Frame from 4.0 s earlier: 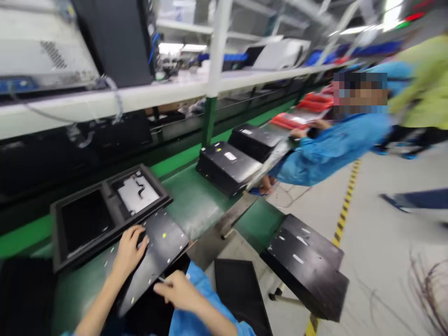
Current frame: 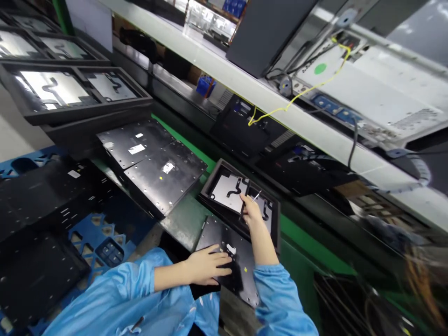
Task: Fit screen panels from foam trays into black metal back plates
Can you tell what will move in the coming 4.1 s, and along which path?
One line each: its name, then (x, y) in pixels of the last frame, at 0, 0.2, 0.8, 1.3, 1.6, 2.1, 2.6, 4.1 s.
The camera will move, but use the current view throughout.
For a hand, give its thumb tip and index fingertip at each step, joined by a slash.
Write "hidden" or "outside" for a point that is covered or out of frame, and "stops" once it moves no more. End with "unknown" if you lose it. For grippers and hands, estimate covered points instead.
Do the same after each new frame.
black metal back plate with white label and yellow sticker: (230, 260) (225, 258) (228, 254) (235, 284) (252, 325) outside (307, 327) (319, 312)
small metal hand tool: hidden (246, 188) (264, 264) (277, 333) outside hidden hidden outside
left hand: (219, 286)/(231, 272) (218, 284)/(229, 271) (205, 250)/(204, 224) (211, 263)/(213, 242) (237, 288)/(239, 262) (257, 264)/(254, 261) (258, 285)/(255, 282) outside/(308, 297)

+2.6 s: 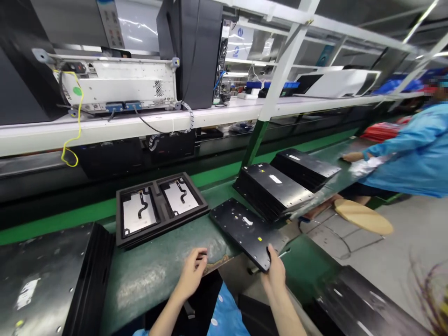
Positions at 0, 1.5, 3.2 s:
black metal back plate with white label and yellow sticker: (249, 231) (249, 210) (259, 194)
left hand: (207, 256)/(209, 253) (254, 250)/(238, 213) (271, 222)/(262, 201)
right hand: (267, 240)/(267, 243) (269, 235)/(275, 228) (303, 208)/(303, 215)

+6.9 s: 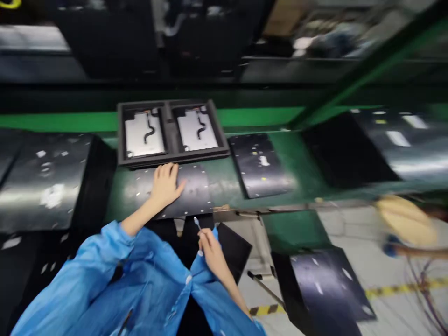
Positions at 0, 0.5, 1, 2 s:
black metal back plate with torn label: (174, 191) (171, 192) (170, 193) (165, 198)
small metal hand tool: (197, 225) (193, 223) (192, 223) (186, 219)
left hand: (183, 181)/(176, 166) (183, 183)/(176, 167) (181, 186)/(174, 169) (162, 206)/(173, 197)
right hand: (201, 234)/(195, 237) (195, 232)/(192, 229) (193, 231)/(191, 224) (191, 227)/(193, 219)

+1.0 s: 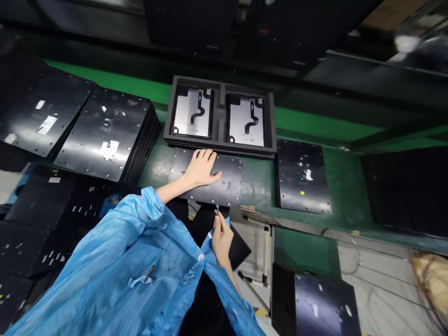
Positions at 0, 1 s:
left hand: (220, 174)/(216, 155) (205, 187)/(214, 182)

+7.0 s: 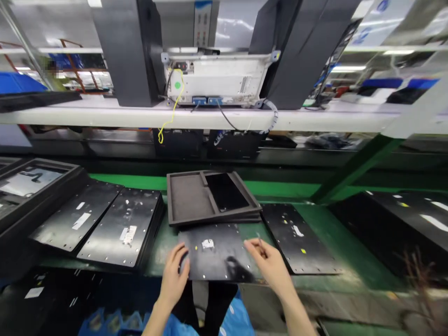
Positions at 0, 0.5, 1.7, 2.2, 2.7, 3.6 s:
black metal back plate with wide white label: (122, 227) (122, 227) (131, 252) (218, 275) (215, 261) (210, 250)
small metal hand tool: (260, 244) (263, 276) (165, 237) (197, 267) (231, 298) (243, 292)
left hand: (186, 259)/(188, 247) (162, 255)/(163, 238) (127, 307)/(137, 284) (179, 312)/(193, 305) (181, 272)/(190, 259) (216, 232)/(213, 222)
right hand: (245, 241)/(246, 248) (249, 271)/(251, 273) (147, 250)/(152, 250) unknown

